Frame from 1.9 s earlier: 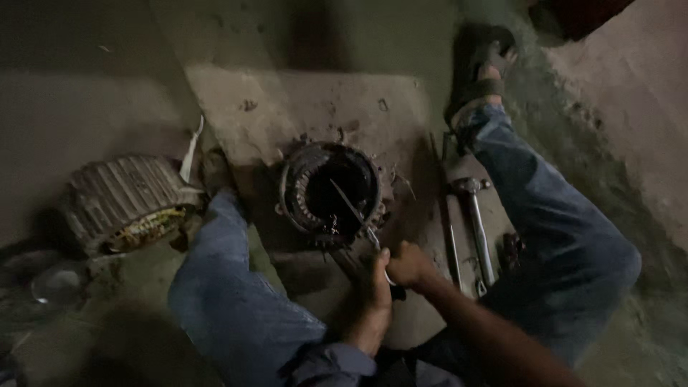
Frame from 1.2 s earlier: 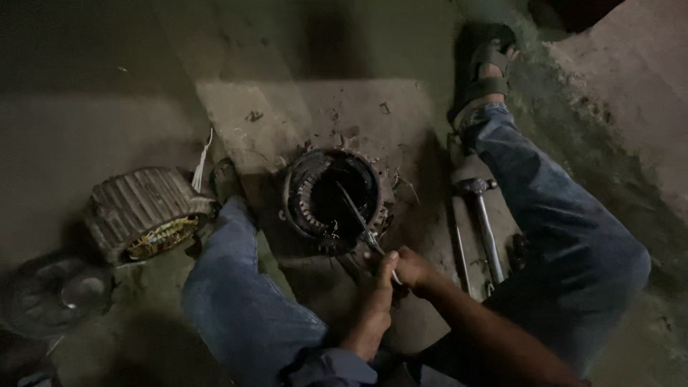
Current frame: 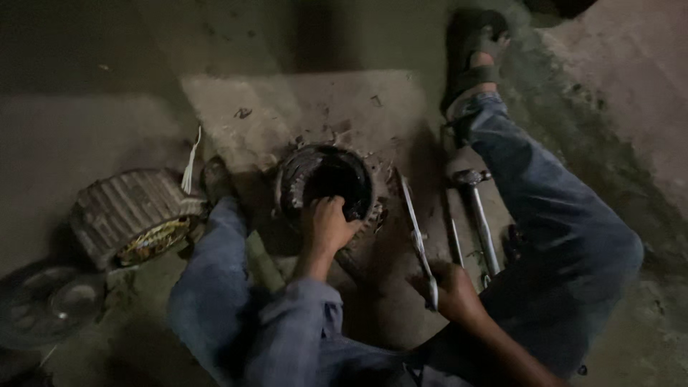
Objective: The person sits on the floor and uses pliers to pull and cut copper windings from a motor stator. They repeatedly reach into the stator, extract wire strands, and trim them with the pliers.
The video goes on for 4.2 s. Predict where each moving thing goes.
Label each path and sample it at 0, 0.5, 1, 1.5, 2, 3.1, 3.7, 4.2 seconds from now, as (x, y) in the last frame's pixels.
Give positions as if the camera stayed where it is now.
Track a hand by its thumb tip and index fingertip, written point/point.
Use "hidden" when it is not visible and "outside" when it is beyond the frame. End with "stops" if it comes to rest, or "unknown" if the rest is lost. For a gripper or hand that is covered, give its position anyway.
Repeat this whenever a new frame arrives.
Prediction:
large metal scissors: (418, 239) (382, 215) (405, 204) (403, 208) (420, 204) (403, 259) (401, 262) (394, 259)
left hand: (356, 217)/(340, 203) (342, 226)/(337, 223) (351, 223)/(337, 212) (355, 214)/(347, 215) (361, 195)/(351, 198) (395, 244)/(393, 248) (392, 240)/(381, 244) (389, 242)/(372, 246)
right hand: (412, 278)/(421, 287) (386, 247)/(385, 238) (396, 234)/(394, 233) (396, 242)/(396, 239) (408, 241)/(406, 239) (411, 303)/(447, 300) (410, 282)/(427, 296) (399, 281)/(422, 300)

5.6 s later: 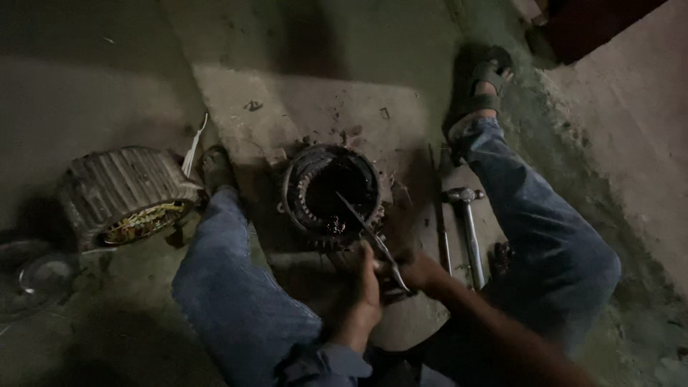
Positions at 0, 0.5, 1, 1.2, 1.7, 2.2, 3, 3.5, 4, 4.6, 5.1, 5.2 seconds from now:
large metal scissors: (376, 240) (363, 228) (369, 237) (361, 226) (399, 265) (400, 262) (411, 247) (411, 247) (418, 259) (419, 264) (415, 250) (411, 250)
left hand: (361, 241)/(379, 254) (372, 238)/(384, 240) (379, 250)/(387, 257) (372, 236)/(388, 243) (413, 269)/(406, 282) (356, 215)/(339, 211) (348, 216)/(335, 205) (364, 211)/(350, 214) (344, 210)/(342, 200) (330, 183)/(325, 171) (382, 246)/(369, 252) (390, 251)/(398, 263)
right hand: (380, 266)/(387, 275) (371, 246)/(377, 255) (376, 258)/(390, 268) (370, 247)/(380, 260) (412, 298)/(417, 298) (396, 294)/(408, 297) (405, 279)/(409, 285) (405, 280)/(408, 283) (414, 294)/(421, 309) (427, 307)/(447, 290) (430, 296)/(457, 268) (429, 294)/(451, 277)

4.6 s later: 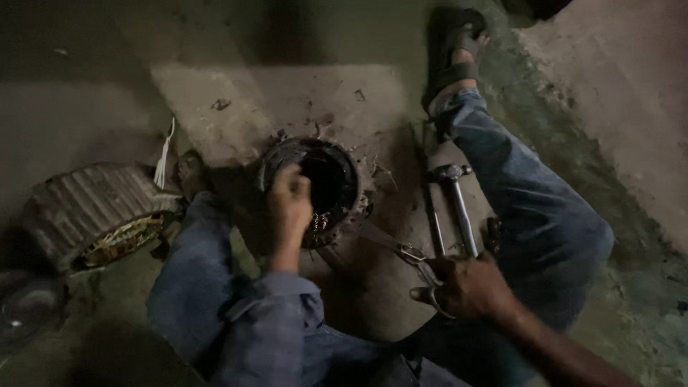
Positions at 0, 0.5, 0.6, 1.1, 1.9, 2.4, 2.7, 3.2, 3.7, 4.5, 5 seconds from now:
large metal scissors: (406, 252) (399, 238) (398, 237) (391, 244) (367, 223) (352, 219) (352, 218) (367, 230) (376, 239) (398, 246) (417, 231)
left hand: (306, 177)/(300, 165) (367, 236)/(356, 243) (377, 240)/(388, 250) (366, 225)/(371, 229) (350, 232)/(385, 232) (356, 233)/(371, 238) (363, 228)/(376, 233) (385, 241)/(395, 243) (368, 232)/(362, 228) (336, 214)/(326, 197) (334, 217)/(313, 172)
right hand: (418, 295)/(438, 274) (418, 285)/(444, 252) (417, 282)/(439, 262) (409, 274)/(400, 236) (388, 231)/(390, 231) (373, 247)/(375, 241) (372, 253)/(374, 248) (387, 256)/(389, 251) (397, 265)/(402, 275) (398, 276)/(404, 287) (406, 267)/(415, 277)

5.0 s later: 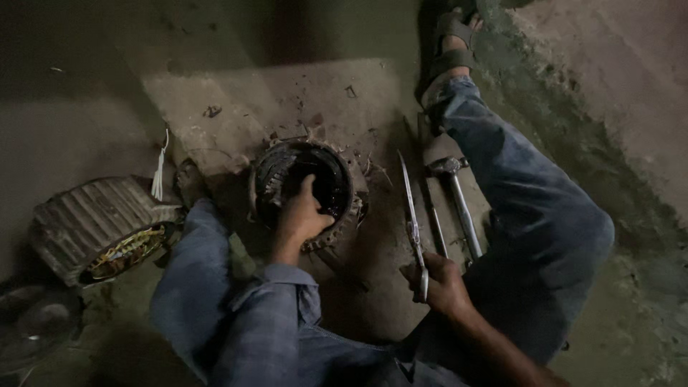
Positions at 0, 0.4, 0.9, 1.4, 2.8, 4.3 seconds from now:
large metal scissors: (414, 230) (405, 236) (391, 246) (400, 263) (397, 229) (396, 253)
left hand: (330, 219)/(307, 175) (327, 214)/(320, 172) (332, 200)/(317, 156) (331, 203)/(326, 170) (303, 160)/(294, 149) (295, 173)/(288, 164)
right hand: (403, 267)/(414, 277) (401, 275)/(406, 282) (396, 287)/(397, 285) (396, 302)/(406, 297) (431, 260)/(441, 241) (402, 270)/(429, 296)

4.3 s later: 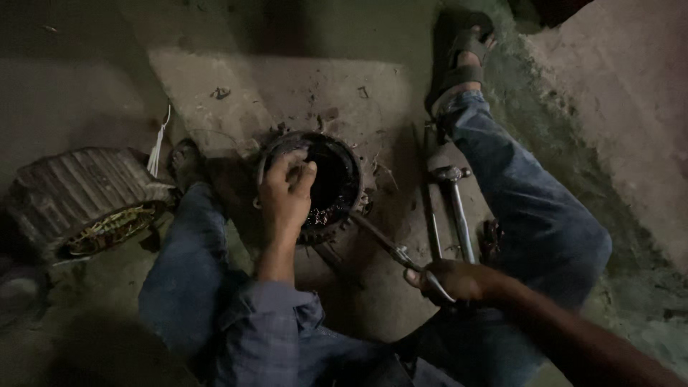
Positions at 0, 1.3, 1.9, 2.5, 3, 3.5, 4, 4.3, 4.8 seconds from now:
large metal scissors: (400, 254) (350, 223) (360, 234) (391, 264) (398, 267) (409, 265) (411, 250) (412, 211) (376, 197)
left hand: (311, 164)/(303, 155) (351, 236)/(357, 238) (383, 250)/(381, 254) (328, 203)/(314, 178) (328, 206)/(321, 198) (333, 194)/(323, 172) (307, 175)/(301, 159) (305, 171)/(297, 154) (313, 157)/(303, 141)
right hand: (407, 270)/(427, 298) (359, 246)/(363, 255) (378, 264)/(387, 261) (390, 302)/(401, 311) (394, 309)/(407, 321) (401, 305)/(408, 310) (439, 295)/(440, 252) (444, 244)/(446, 208) (407, 231)/(429, 195)

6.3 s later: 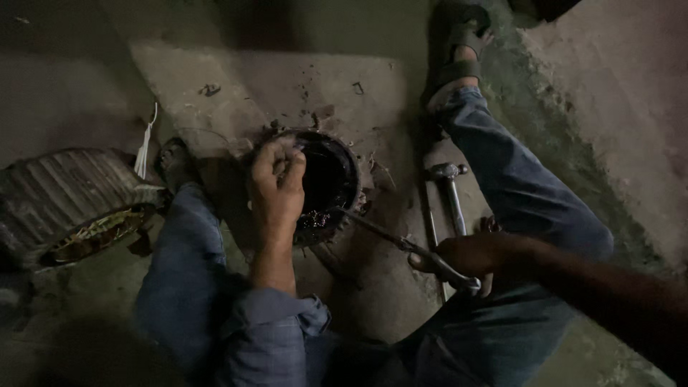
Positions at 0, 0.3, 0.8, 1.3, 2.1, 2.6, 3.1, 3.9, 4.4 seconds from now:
large metal scissors: (404, 243) (390, 239) (388, 237) (413, 212) (406, 204) (394, 216) (397, 217) (381, 247) (352, 242)
left hand: (299, 156)/(294, 145) (303, 154)/(297, 144) (307, 155)/(302, 144) (307, 152)/(303, 141) (307, 149)/(302, 137) (303, 149)/(299, 140) (301, 152)/(297, 141) (307, 156)/(305, 150) (338, 238)/(336, 234)
right hand: (416, 255)/(441, 288) (390, 248)/(437, 280) (397, 266)/(435, 281) (463, 239)/(466, 204) (448, 233)/(464, 196) (427, 250)/(445, 232) (414, 256)/(434, 227) (382, 265)/(400, 282) (371, 282)/(379, 283)

